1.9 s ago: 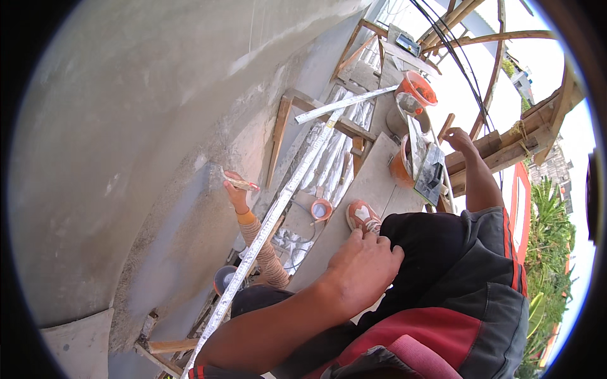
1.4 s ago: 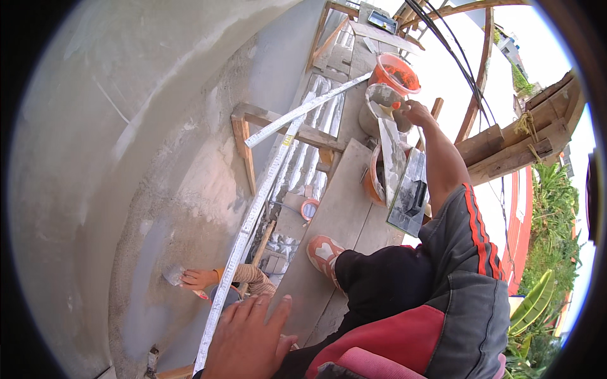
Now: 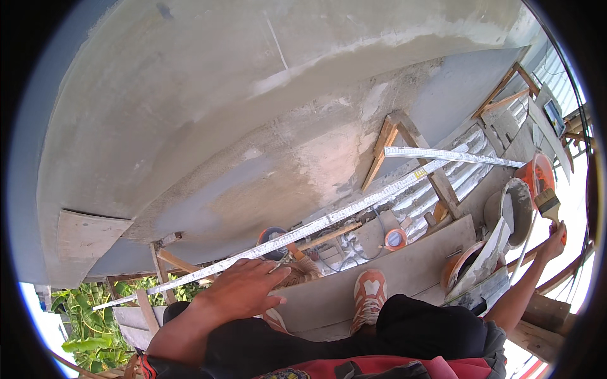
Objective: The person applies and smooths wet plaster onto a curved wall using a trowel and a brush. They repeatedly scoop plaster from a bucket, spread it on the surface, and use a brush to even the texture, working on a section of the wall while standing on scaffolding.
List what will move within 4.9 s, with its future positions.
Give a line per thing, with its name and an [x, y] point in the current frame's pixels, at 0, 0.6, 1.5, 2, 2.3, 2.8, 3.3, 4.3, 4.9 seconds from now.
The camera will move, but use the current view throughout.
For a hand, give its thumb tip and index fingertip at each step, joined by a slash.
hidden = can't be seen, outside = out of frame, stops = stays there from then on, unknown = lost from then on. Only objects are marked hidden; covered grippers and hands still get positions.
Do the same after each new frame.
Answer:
wide paintbrush with orange-tipped wooden handle: [548, 206] [546, 223] [344, 141] [287, 117] [374, 92] [415, 62] [388, 69] [433, 100] [260, 153]
left hand: [286, 300]/[290, 269] [296, 315]/[303, 285] [259, 330]/[268, 295] [252, 330]/[259, 295] [254, 330]/[259, 295] [250, 324]/[253, 289] [259, 313]/[263, 280] [259, 325]/[265, 288] [244, 337]/[246, 305]
right hand: [564, 219]/[560, 219] [565, 219]/[560, 224] [358, 168]/[361, 156] [313, 131]/[316, 116] [390, 114]/[391, 100] [431, 78]/[429, 69] [421, 81]/[419, 70] [421, 115]/[423, 112] [284, 156]/[276, 150]

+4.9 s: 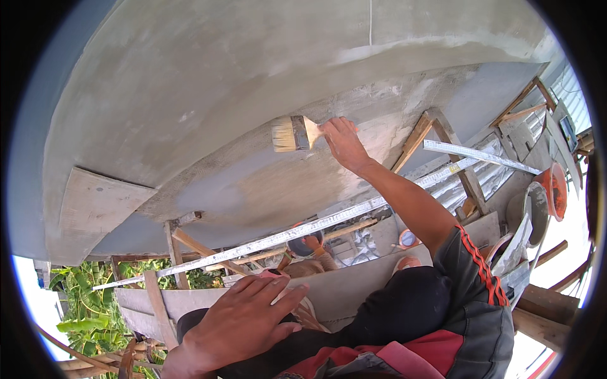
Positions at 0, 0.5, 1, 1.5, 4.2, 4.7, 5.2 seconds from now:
wide paintbrush with orange-tipped wooden handle: [300, 133] [360, 99] [429, 82] [486, 78] hidden hidden hidden
left hand: [298, 328]/[302, 290] [307, 316]/[307, 275] [322, 295]/[320, 257] [323, 298]/[321, 262] [292, 292]/[272, 274] [199, 322]/[202, 301] [140, 248]/[153, 239]
right hand: [329, 136]/[322, 129] [378, 109]/[376, 99] [441, 93]/[441, 86] [478, 92]/[480, 92] unknown

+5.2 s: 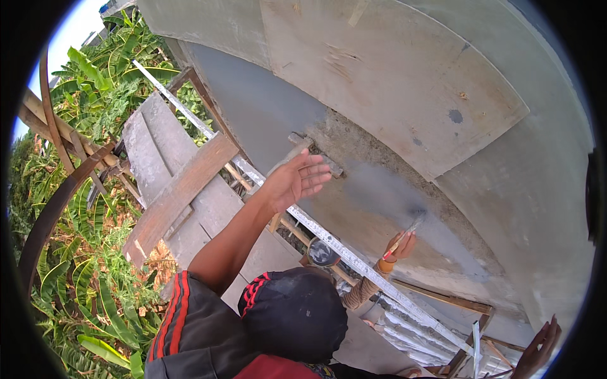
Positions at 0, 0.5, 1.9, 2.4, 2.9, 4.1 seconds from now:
left hand: [306, 151]/[322, 160] [286, 90]/[310, 86] [293, 55]/[315, 72] [287, 50]/[310, 69] [264, 106]/[260, 95] [399, 213]/[385, 202]

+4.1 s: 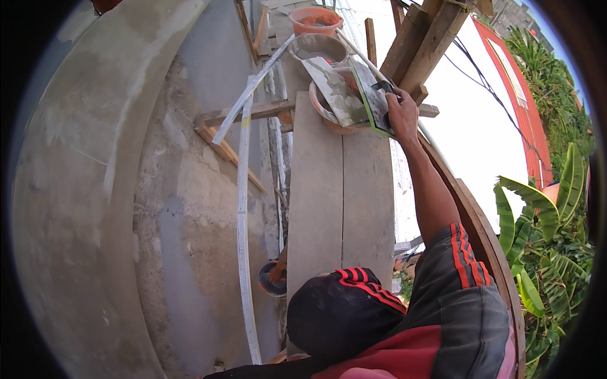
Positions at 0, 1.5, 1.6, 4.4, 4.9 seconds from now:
green-edged plastering float with black handle: [373, 95] [320, 53] stops
orange plaster bucket with a trowel across it: [341, 102] [356, 101] [355, 102] [362, 223] [377, 219]
left hand: outside [197, 371]/[198, 370] [196, 370]/[196, 369] unknown
right hand: [392, 96]/[394, 93] [392, 117]/[383, 124] [389, 118]/[380, 124] [443, 237]/[425, 231] [424, 221]/[407, 220]

